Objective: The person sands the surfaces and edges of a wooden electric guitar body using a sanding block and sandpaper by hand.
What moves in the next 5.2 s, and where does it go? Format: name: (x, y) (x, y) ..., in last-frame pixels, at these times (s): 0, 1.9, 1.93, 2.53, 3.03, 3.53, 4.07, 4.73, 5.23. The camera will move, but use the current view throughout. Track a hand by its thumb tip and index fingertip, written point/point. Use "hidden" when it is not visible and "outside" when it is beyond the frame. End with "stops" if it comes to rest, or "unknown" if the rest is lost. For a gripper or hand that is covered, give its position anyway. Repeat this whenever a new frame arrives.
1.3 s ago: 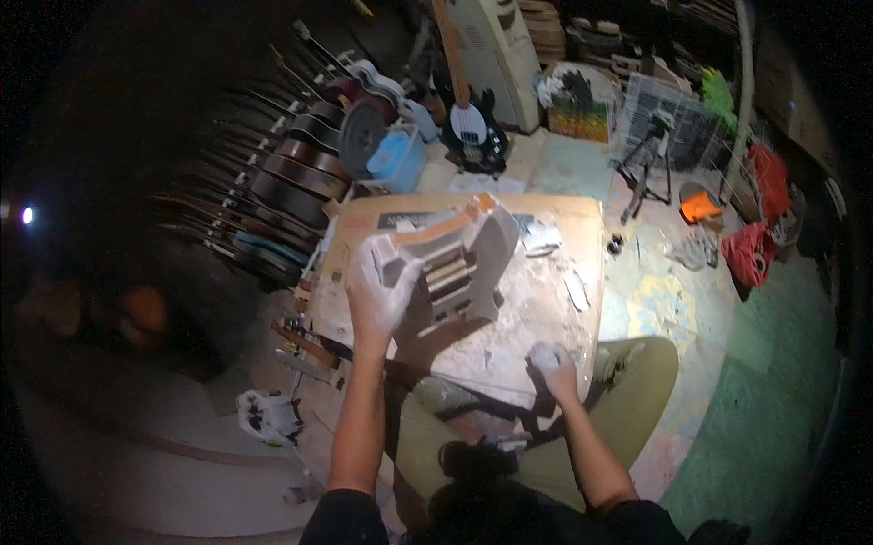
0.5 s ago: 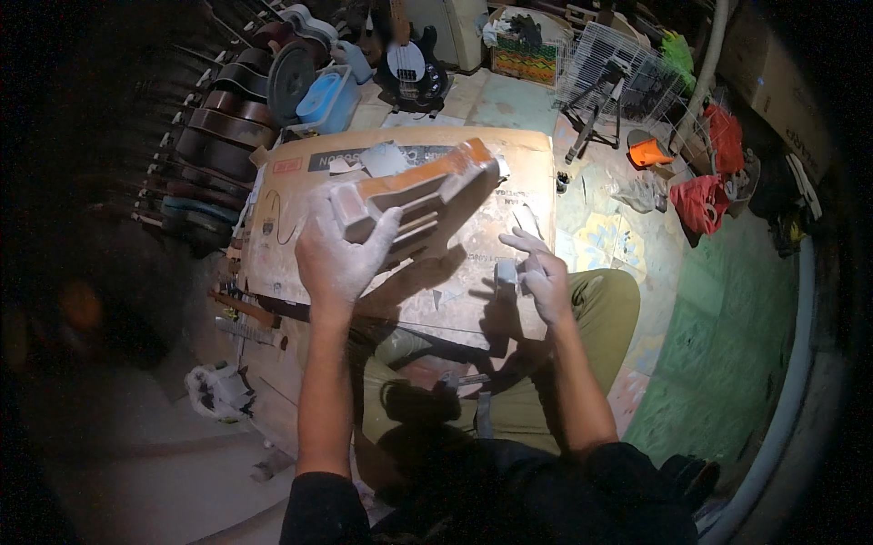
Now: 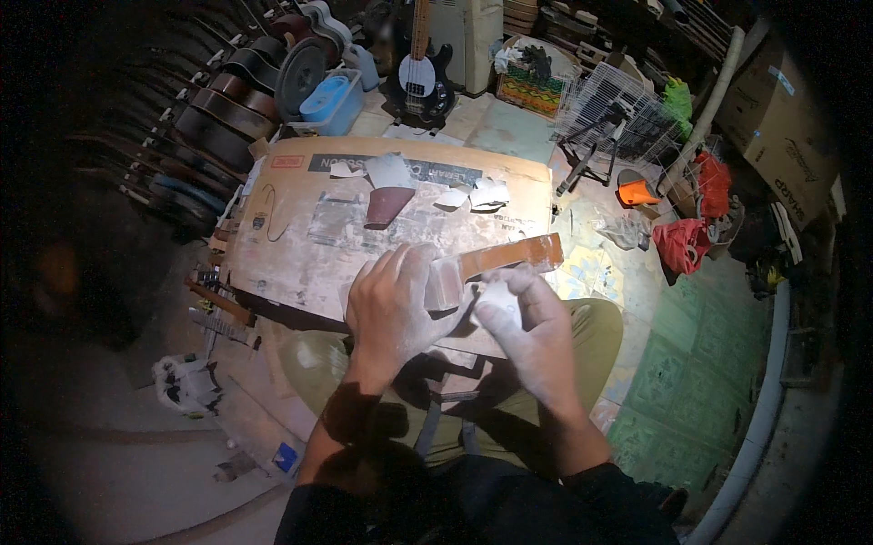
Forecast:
wooden electric guitar body: (461, 283) (470, 294) (473, 291) (472, 297) (468, 280) (456, 251) (462, 285) (454, 279) (429, 251)
folded white sandpaper piece: (496, 300) (505, 323) (505, 314) (494, 347) (489, 376) (540, 321) (489, 269) (470, 265) (498, 233)
left hand: (458, 289)/(433, 257) (465, 312)/(454, 283) (464, 311)/(454, 281) (457, 303)/(444, 276) (452, 289)/(431, 269) (456, 302)/(405, 255) (466, 349)/(437, 295) (444, 329)/(398, 292) (415, 290)/(375, 256)
right hand: (481, 310)/(491, 281) (484, 308)/(513, 305) (483, 309)/(512, 305) (476, 330)/(508, 324) (480, 373)/(476, 328) (542, 339)/(543, 313) (493, 330)/(479, 301) (496, 315)/(460, 279) (533, 289)/(530, 237)

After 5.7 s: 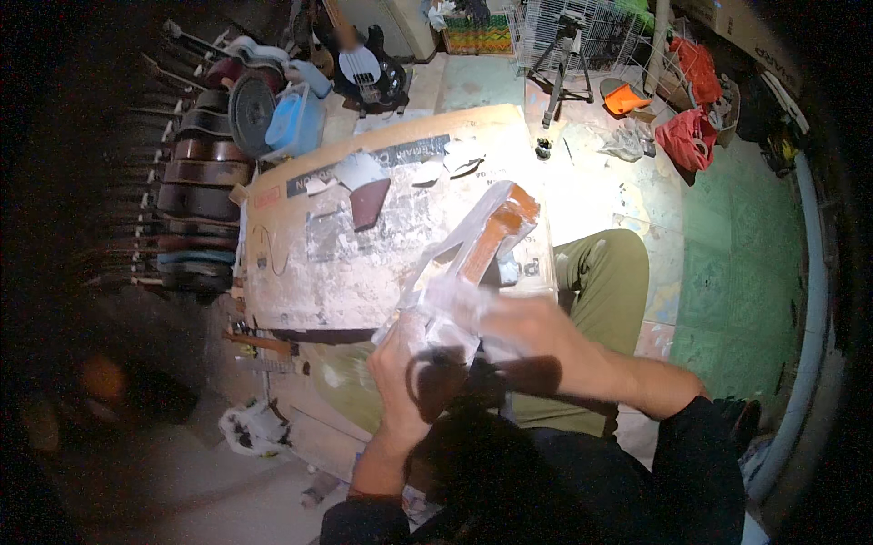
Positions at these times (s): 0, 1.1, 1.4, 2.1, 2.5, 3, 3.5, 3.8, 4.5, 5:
wooden electric guitar body: (461, 272) (472, 312) (475, 310) (466, 315) (453, 310) (452, 297) (449, 295) (449, 289) (451, 271) (444, 273)
folded white sandpaper piece: (450, 297) (532, 292) (543, 271) (528, 368) (526, 331) (508, 300) (493, 289) (509, 248) (490, 240) (458, 241)
left hand: (457, 350)/(431, 328) (513, 352)/(502, 342) (501, 344)/(490, 331) (500, 357)/(482, 321) (485, 347)/(467, 301) (481, 328)/(458, 279) (481, 326)/(464, 282) (466, 321)/(452, 280) (478, 310)/(450, 274) (472, 313)/(441, 278)
right hand: (495, 313)/(447, 279) (577, 344)/(526, 316) (567, 342)/(528, 317) (571, 386)/(519, 377) (571, 347)/(532, 327) (539, 318)/(502, 290) (534, 321)/(484, 280) (539, 291)/(499, 250) (523, 291)/(480, 248) (501, 299)/(456, 259)

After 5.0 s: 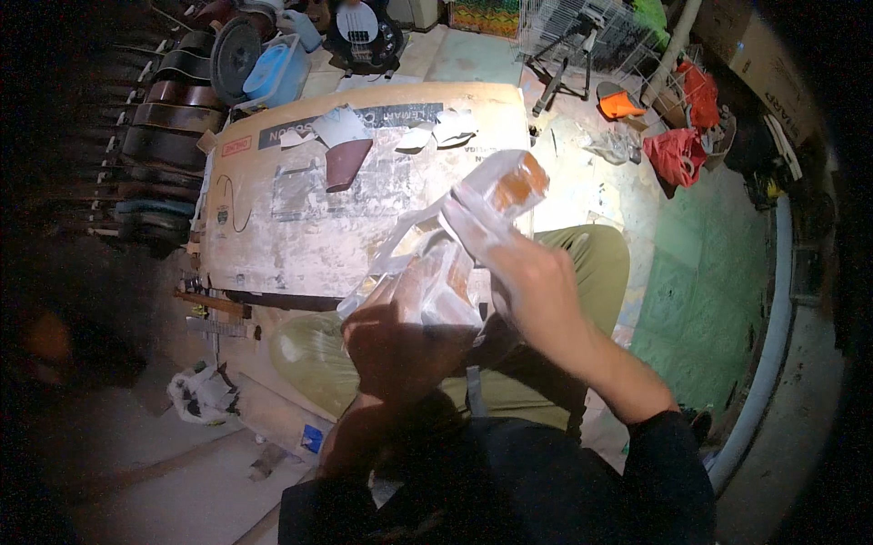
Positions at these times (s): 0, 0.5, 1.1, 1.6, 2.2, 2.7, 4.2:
wooden electric guitar body: (439, 245) (441, 244) (458, 235) (381, 182) (358, 157) (357, 163) (369, 163)
sanding block wrapped in gray sandpaper: hidden (490, 247) (490, 247) (490, 247) (490, 247) (490, 247) (458, 213)
folded white sandpaper piece: (461, 213) (472, 180) (464, 228) (481, 169) (486, 215) (511, 179) (505, 180)
left hand: (464, 293)/(436, 251) (460, 294)/(429, 253) (455, 297)/(418, 256) (348, 190)/(306, 143) (412, 237)/(344, 185) (416, 246)/(368, 201) (432, 246)/(397, 234)
right hand: (497, 282)/(459, 233) (506, 271)/(466, 230) (498, 270)/(468, 229) (485, 209)/(475, 161) (493, 235)/(478, 219) (527, 231)/(517, 218) (444, 242)/(468, 181)

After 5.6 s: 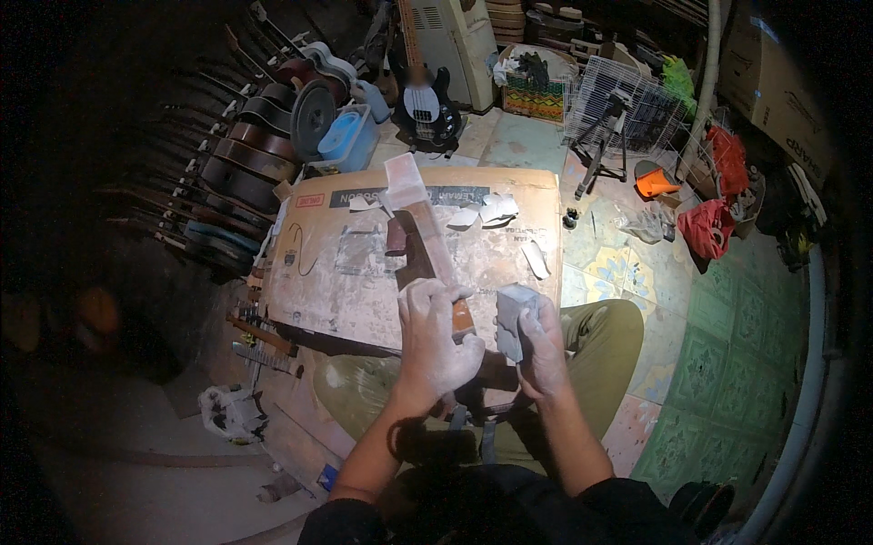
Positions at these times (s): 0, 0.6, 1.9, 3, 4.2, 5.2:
wooden electric guitar body: (426, 245) (454, 296) (454, 275) (447, 286) (447, 287) (444, 280)
sanding block wrapped in gray sandpaper: (514, 319) (551, 332) (534, 316) (529, 321) stops
left hand: (464, 334)/(460, 292) (509, 364)/(501, 331) (491, 285)/(502, 272) (500, 273)/(504, 266) stops
right hand: (522, 311)/(516, 291) (563, 319)/(554, 311) (524, 313)/(544, 305) (533, 319)/(539, 292) (531, 308)/(539, 284) (527, 308)/(534, 287)

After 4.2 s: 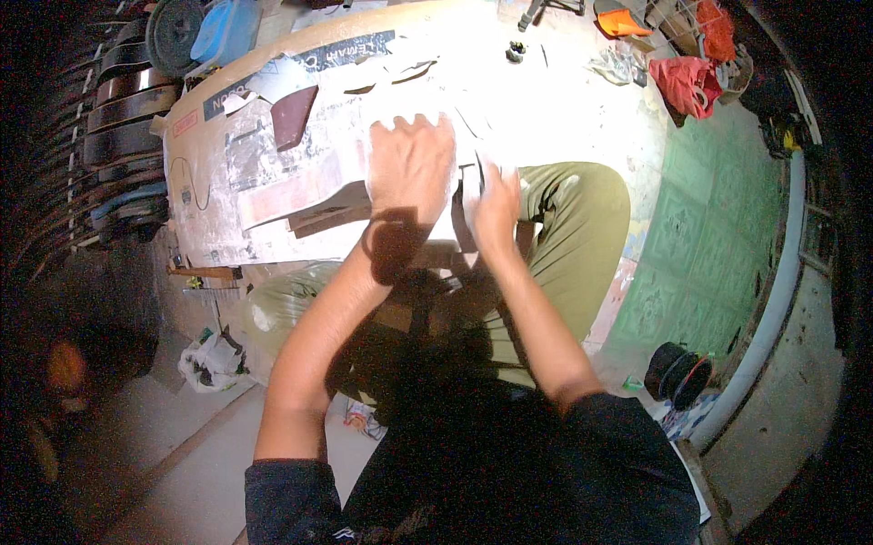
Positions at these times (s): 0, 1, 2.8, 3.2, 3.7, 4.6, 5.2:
sanding block wrapped in gray sandpaper: (475, 188) (470, 191) (469, 183) (464, 179) (466, 177) (470, 152) (466, 155)
right hand: (476, 176)/(482, 145) (471, 176)/(477, 148) (470, 190)/(478, 165) (468, 184)/(465, 143) (467, 183)/(461, 147) (467, 180)/(460, 139) (462, 180)/(462, 139)

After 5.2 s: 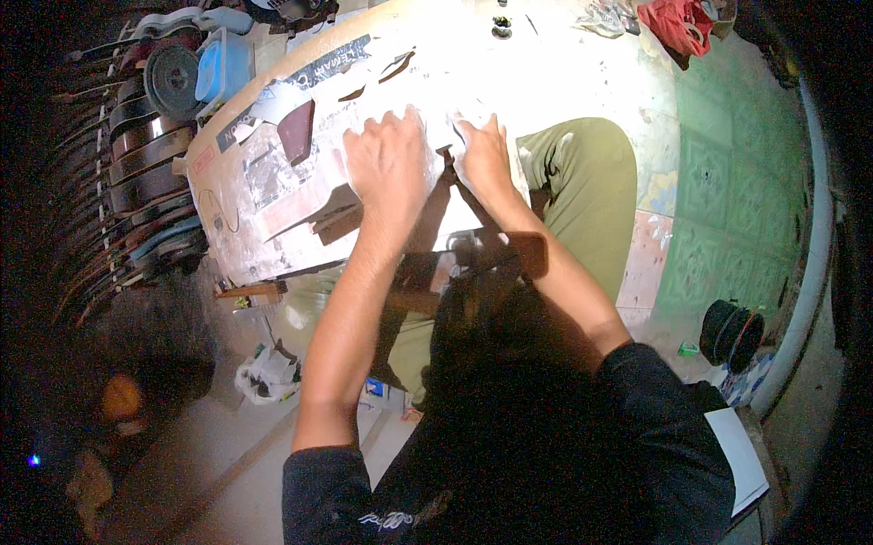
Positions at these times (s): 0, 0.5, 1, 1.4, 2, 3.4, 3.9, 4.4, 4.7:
sanding block wrapped in gray sandpaper: (462, 139) (466, 139) (470, 166) (462, 130) (462, 138) (477, 205) (484, 153) (453, 126) (451, 133)
left hand: (401, 142)/(404, 132) (401, 141)/(402, 132) (402, 139)/(403, 130) (402, 142)/(403, 128) (392, 137)/(394, 126) (408, 143)/(396, 130) (389, 169)/(352, 133) (414, 144)/(410, 129) (408, 146)/(405, 136)
right hand: (465, 164)/(455, 124) (462, 156)/(451, 118) (467, 173)/(454, 132) (468, 160)/(451, 118) (459, 159)/(447, 126) (477, 211)/(474, 184) (493, 137)/(484, 123) (449, 122)/(447, 111) (436, 134)/(441, 124)

